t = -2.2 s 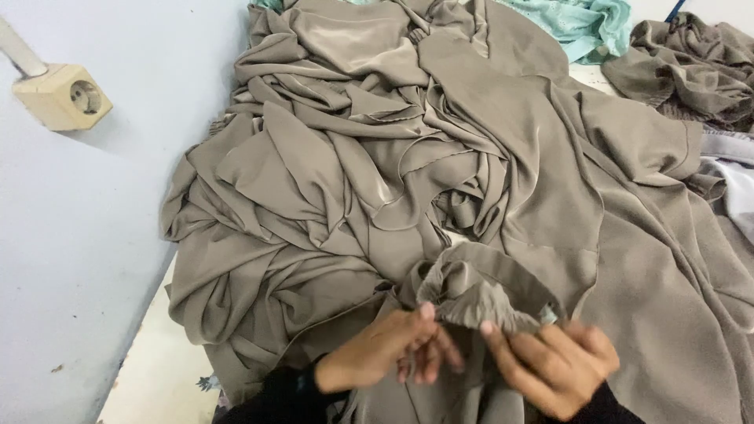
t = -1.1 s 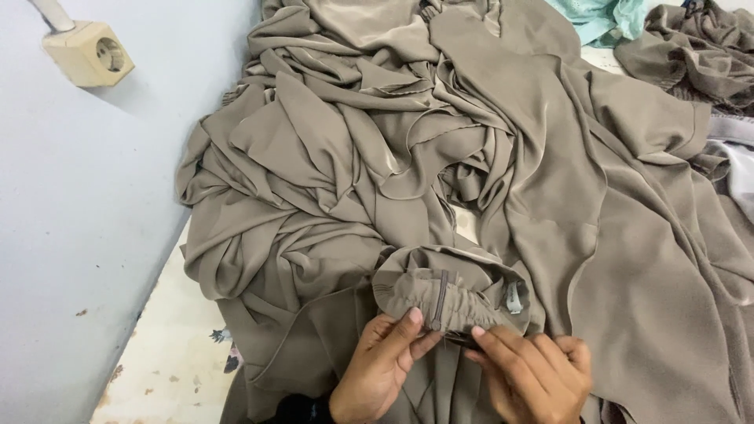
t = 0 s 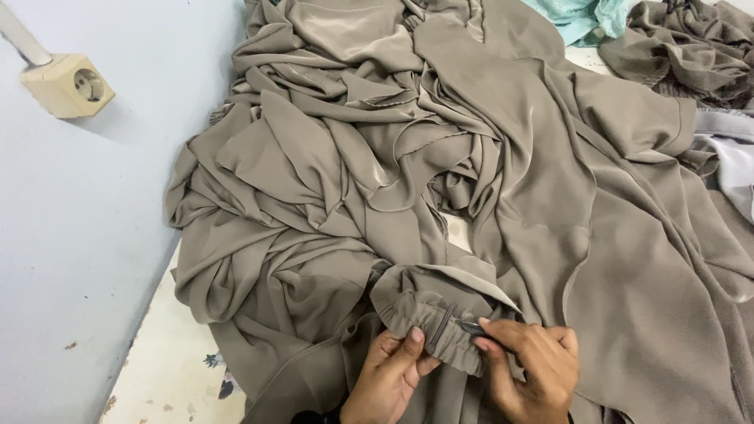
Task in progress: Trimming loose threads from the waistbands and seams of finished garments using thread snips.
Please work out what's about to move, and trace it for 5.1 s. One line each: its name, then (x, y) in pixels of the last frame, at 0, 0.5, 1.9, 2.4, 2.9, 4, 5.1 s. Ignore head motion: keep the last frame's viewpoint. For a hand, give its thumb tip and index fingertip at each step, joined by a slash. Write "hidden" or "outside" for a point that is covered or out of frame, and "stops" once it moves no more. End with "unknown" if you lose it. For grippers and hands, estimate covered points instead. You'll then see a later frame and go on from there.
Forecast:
taupe garment with elastic waistband: (448, 339) (445, 339) (434, 328) (430, 323) (431, 324) (439, 333) (437, 330)
teal-handled thread snips: (481, 332) (475, 326) (458, 333) (451, 335) (451, 339) (489, 383) (451, 353)
left hand: (420, 328)/(442, 326) (419, 330)/(423, 353) (441, 344)/(434, 333) (413, 333)/(427, 323) (418, 334)/(422, 353) (418, 329)/(408, 353) (426, 336)/(414, 363)
right hand: (481, 331)/(482, 327) (474, 326)/(477, 319) (462, 331)/(465, 331) (448, 336)/(452, 329) (449, 337)/(453, 336) (454, 393)/(483, 347) (446, 351)/(471, 347)

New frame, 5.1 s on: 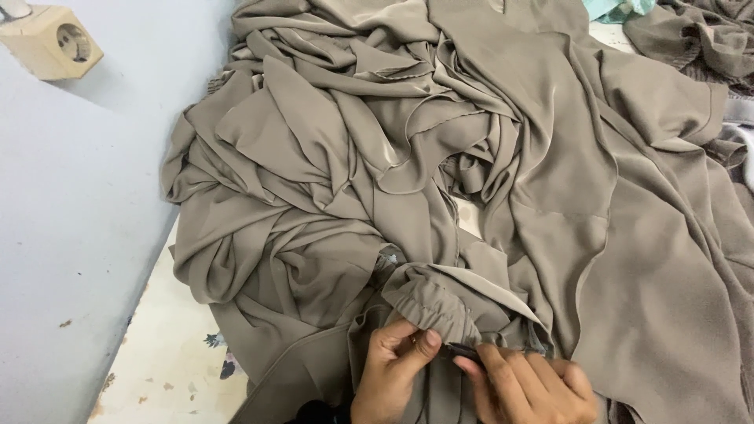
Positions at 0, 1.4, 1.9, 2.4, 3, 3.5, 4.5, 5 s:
taupe garment with elastic waistband: (450, 324) (454, 333) (451, 324) (445, 317) (441, 316) (438, 317) (450, 337) (452, 347)
teal-handled thread snips: (467, 351) (508, 415) (494, 382) (493, 336) (488, 341) (478, 341) (507, 343) (518, 340)
left hand: (439, 330)/(424, 357) (417, 315)/(429, 294) (432, 327)/(433, 311) (444, 334)/(447, 318) (447, 338)/(453, 324) (447, 342)/(453, 321) (440, 343)/(454, 335) (441, 335)/(453, 342)
right hand: (462, 349)/(489, 345) (468, 399)/(472, 384) (439, 356)/(470, 333) (469, 330)/(485, 334) (468, 330)/(476, 330) (460, 331)/(478, 325) (463, 337)/(455, 318) (488, 331)/(481, 337)

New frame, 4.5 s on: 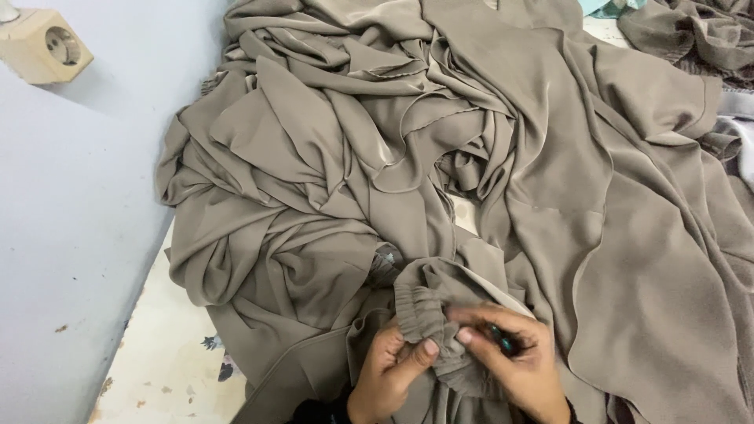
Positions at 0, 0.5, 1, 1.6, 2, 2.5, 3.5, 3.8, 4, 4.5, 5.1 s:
teal-handled thread snips: (502, 339) (511, 337) (622, 300) (544, 345) (535, 338) (473, 326) (513, 359) (479, 368) (495, 366) (480, 343) (475, 345)
left hand: (435, 341)/(449, 333) (436, 332)/(448, 340) (423, 322)/(407, 291) (409, 326)/(409, 275) (417, 329)/(411, 277) (421, 331)/(412, 284) (410, 327)/(408, 285) (414, 331)/(408, 291) (411, 326)/(408, 285) (420, 332)/(402, 270) (423, 338)/(399, 271)
right hand: (459, 334)/(450, 315) (482, 329)/(475, 334) (614, 270)/(616, 259) (520, 317)/(497, 315) (519, 307)/(500, 315) (460, 319)/(470, 319) (486, 334)/(481, 336) (460, 349)/(450, 342) (462, 345)/(462, 340) (451, 342)/(479, 321) (461, 338)/(471, 333)

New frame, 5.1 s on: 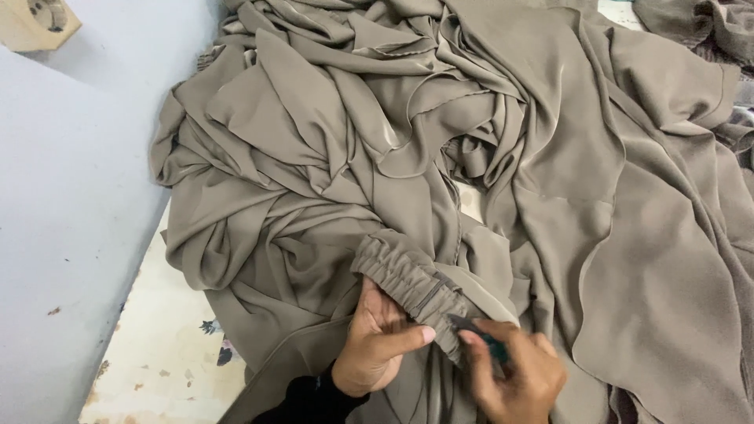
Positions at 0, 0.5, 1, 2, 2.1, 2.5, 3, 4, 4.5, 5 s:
taupe garment with elastic waistband: (443, 320) (444, 315) (447, 323) (454, 320) (454, 317) (466, 327) (452, 319) (449, 326) stops
teal-handled thread snips: (483, 337) (472, 369) (538, 362) (514, 329) (510, 332) (584, 329) (495, 359) (514, 350) (553, 351) (508, 337)
left hand: (430, 329)/(406, 260) (438, 336)/(400, 265) (428, 325)/(395, 254) (432, 304)/(417, 292) (458, 336)/(449, 304) (452, 334)/(432, 303) (444, 326)/(461, 299) (446, 341)/(411, 274) (445, 342)/(404, 260) (430, 311)/(364, 271)
right hand: (468, 330)/(479, 325) (462, 344)/(460, 326) (508, 360)/(502, 357) (467, 316)/(498, 327) (467, 320)/(484, 325) (551, 307)/(550, 317) (468, 342)/(462, 337) (471, 335)/(476, 331) (516, 327)/(517, 332) (457, 334)/(466, 317)

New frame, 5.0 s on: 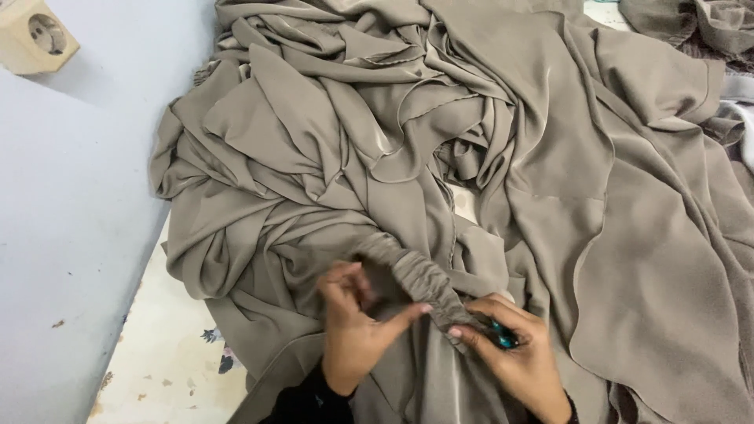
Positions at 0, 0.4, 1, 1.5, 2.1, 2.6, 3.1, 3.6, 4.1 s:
taupe garment with elastic waistband: (441, 324) (441, 343) (442, 344) (439, 340) (436, 340) (433, 340) (430, 336) (431, 337) (439, 337)
teal-handled thread snips: (501, 334) (504, 355) (502, 349) (510, 358) (469, 344) (498, 385) (476, 360) (475, 354) (552, 356)
left hand: (424, 312)/(358, 274) (450, 379)/(417, 336) (439, 340)/(417, 346) (424, 319)/(402, 339) (427, 326)/(404, 347) (427, 323)/(409, 345) (425, 321)/(408, 344) (427, 320)/(411, 342) (423, 320)/(399, 314)
right hand: (451, 333)/(459, 316) (446, 359)/(456, 342) (454, 358)/(454, 317) (467, 364)/(494, 331) (453, 341)/(480, 341) (456, 368)/(451, 366) (450, 349)/(474, 344) (456, 346)/(478, 345) (522, 337)/(505, 355)

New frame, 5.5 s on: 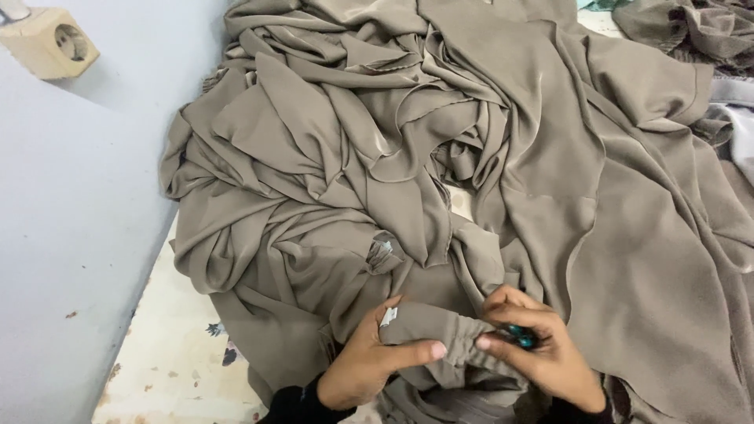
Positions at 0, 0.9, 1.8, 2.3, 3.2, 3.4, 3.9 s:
taupe garment with elastic waistband: (454, 359) (443, 370) (438, 369) (455, 367) (435, 369) stops
teal-handled thread snips: (518, 337) (494, 345) (484, 390) (576, 330) (484, 349) stops
left hand: (443, 347)/(434, 325) (445, 341)/(432, 309) (404, 359)/(393, 379) (403, 328)/(422, 314) (400, 308)/(405, 313) (402, 311)/(414, 315) (401, 307)/(412, 315)
right hand: (476, 343)/(477, 332) (476, 348)/(488, 337) (497, 352)/(469, 363) (535, 316)/(537, 313) (486, 345)/(497, 339) (481, 348)/(493, 343) (477, 344)/(490, 341)

